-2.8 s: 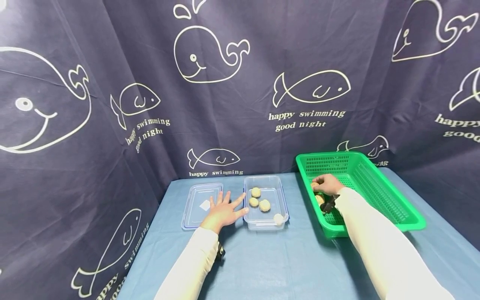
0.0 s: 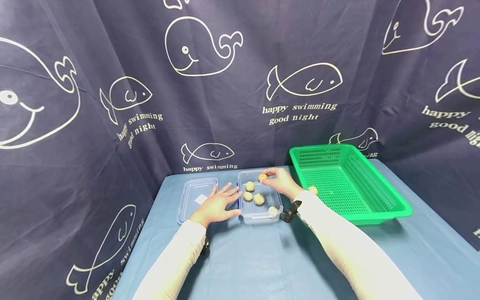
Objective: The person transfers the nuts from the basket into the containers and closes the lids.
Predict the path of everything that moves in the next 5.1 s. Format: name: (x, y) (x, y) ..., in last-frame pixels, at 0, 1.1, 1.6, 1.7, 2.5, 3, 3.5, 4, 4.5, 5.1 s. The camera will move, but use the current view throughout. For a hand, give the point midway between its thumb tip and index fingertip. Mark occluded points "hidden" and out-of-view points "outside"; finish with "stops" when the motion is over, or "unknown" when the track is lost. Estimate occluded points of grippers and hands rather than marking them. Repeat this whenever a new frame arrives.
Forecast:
pale round nut: (313, 191) (313, 191) (313, 191) (313, 191) (313, 191) (313, 190) (313, 188) (312, 179) (307, 169) (300, 159)
right hand: (266, 177) (302, 163) (313, 170) (314, 172) (316, 188) (317, 190) (317, 188) (315, 179) (311, 168) (305, 157)

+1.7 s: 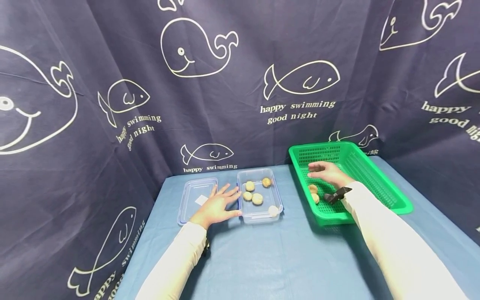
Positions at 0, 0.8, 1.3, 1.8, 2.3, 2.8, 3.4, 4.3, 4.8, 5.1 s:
pale round nut: (313, 189) (313, 189) (312, 188) (313, 187) (311, 178) (305, 168) (298, 158) (281, 158) (269, 164) (266, 167)
right hand: (313, 171) (316, 187) (317, 188) (317, 187) (314, 178) (310, 166) (304, 156) (284, 157) (273, 163) (270, 167)

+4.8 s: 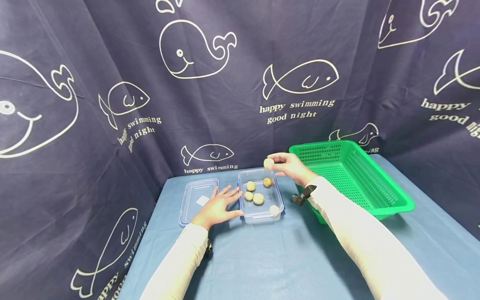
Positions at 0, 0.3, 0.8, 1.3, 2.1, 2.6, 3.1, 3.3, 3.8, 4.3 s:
pale round nut: (269, 163) (265, 167) (261, 173) (260, 188) stops
right hand: (273, 163) (270, 166) (266, 172) (265, 174) (292, 160) (307, 164) (314, 174) (318, 177) (321, 183) (315, 189)

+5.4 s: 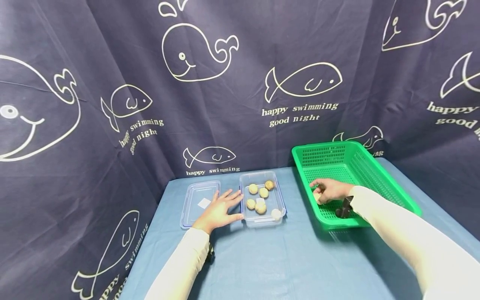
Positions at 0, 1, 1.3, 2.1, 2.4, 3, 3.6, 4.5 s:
pale round nut: (318, 197) (307, 172) (294, 170) (270, 180) (271, 210) stops
left hand: (248, 207) (248, 207) (248, 206) (248, 206) (248, 206) (228, 190) (186, 184) (181, 189)
right hand: (320, 196) (311, 170) (300, 166) (276, 177) (274, 179) (263, 169) (236, 164) (223, 180)

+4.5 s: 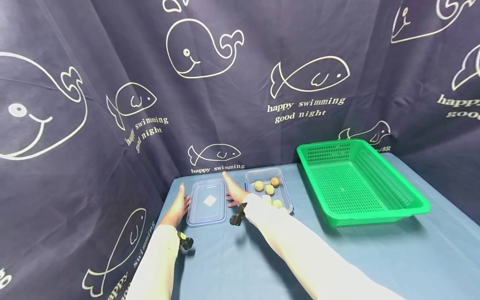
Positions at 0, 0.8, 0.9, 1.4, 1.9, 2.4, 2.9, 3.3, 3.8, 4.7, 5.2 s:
clear plastic lid with blue rim: (208, 202) (209, 183) (210, 180) (214, 170) (219, 168) (221, 167) (223, 159) (223, 157) (225, 157) (236, 158) (245, 162)
left hand: (186, 187) (180, 169) (180, 166) (186, 158) (191, 158) (195, 155) (196, 155) (197, 156) (203, 157) (220, 161) (230, 170)
right hand: (229, 178) (229, 160) (231, 157) (238, 147) (240, 145) (242, 143) (246, 143) (247, 144) (249, 144) (254, 152) (257, 164)

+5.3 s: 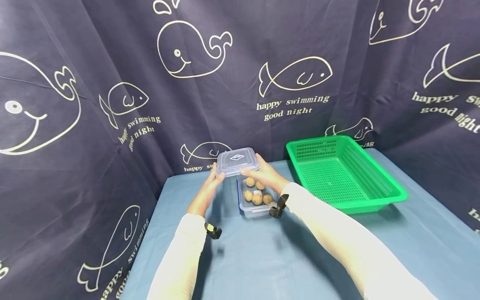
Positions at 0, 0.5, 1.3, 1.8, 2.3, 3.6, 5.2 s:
clear plastic lid with blue rim: (238, 160) (248, 172) (257, 182) stops
left hand: (223, 168) (234, 182) (245, 193) unknown
right hand: (249, 163) (260, 177) (271, 189) (274, 192) (274, 194) unknown

